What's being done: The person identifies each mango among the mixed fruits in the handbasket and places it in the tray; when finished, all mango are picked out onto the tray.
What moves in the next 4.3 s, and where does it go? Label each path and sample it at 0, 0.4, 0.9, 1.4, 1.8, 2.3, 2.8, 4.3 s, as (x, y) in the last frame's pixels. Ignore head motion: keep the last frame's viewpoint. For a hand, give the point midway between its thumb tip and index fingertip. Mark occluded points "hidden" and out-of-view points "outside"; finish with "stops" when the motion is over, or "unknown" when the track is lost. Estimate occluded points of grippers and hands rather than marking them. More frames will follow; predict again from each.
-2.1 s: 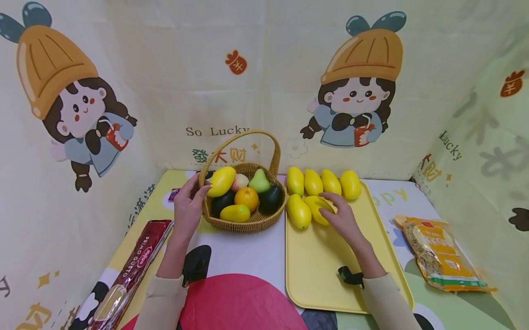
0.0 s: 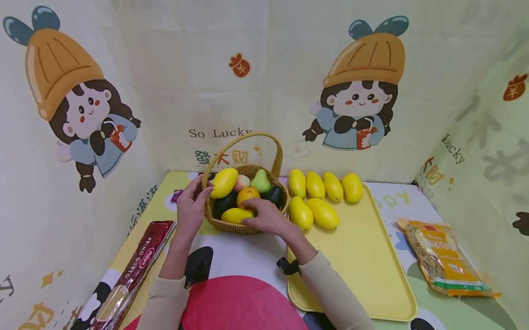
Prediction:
yellow mango: (237, 215) (239, 215) (243, 214) (260, 208) (276, 205) (299, 203) (333, 203) (341, 212)
right hand: (239, 215) (241, 215) (246, 214) (264, 209) (282, 206) (308, 205) (342, 204) (348, 208)

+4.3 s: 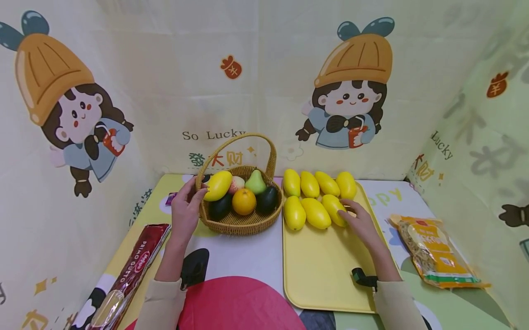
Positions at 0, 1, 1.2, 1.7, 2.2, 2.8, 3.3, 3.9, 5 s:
yellow mango: (217, 186) (217, 186) (217, 186) (217, 186) (217, 186) (214, 188) (216, 190) (220, 191) (258, 191)
right hand: (342, 206) (294, 192) (280, 189) (256, 181) (229, 180) (218, 185) (217, 190) (222, 190) (260, 191)

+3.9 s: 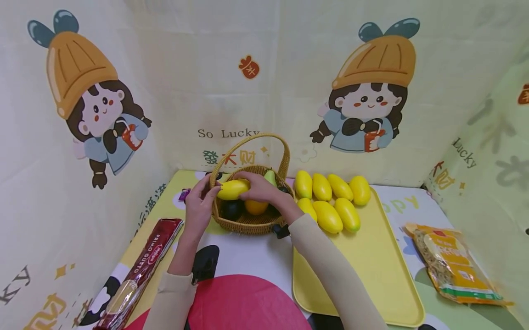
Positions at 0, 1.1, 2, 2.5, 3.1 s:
yellow mango: (232, 190) (271, 191) (312, 196) (345, 200) (370, 210)
right hand: (234, 189) (272, 192) (315, 198) (347, 203) (376, 212)

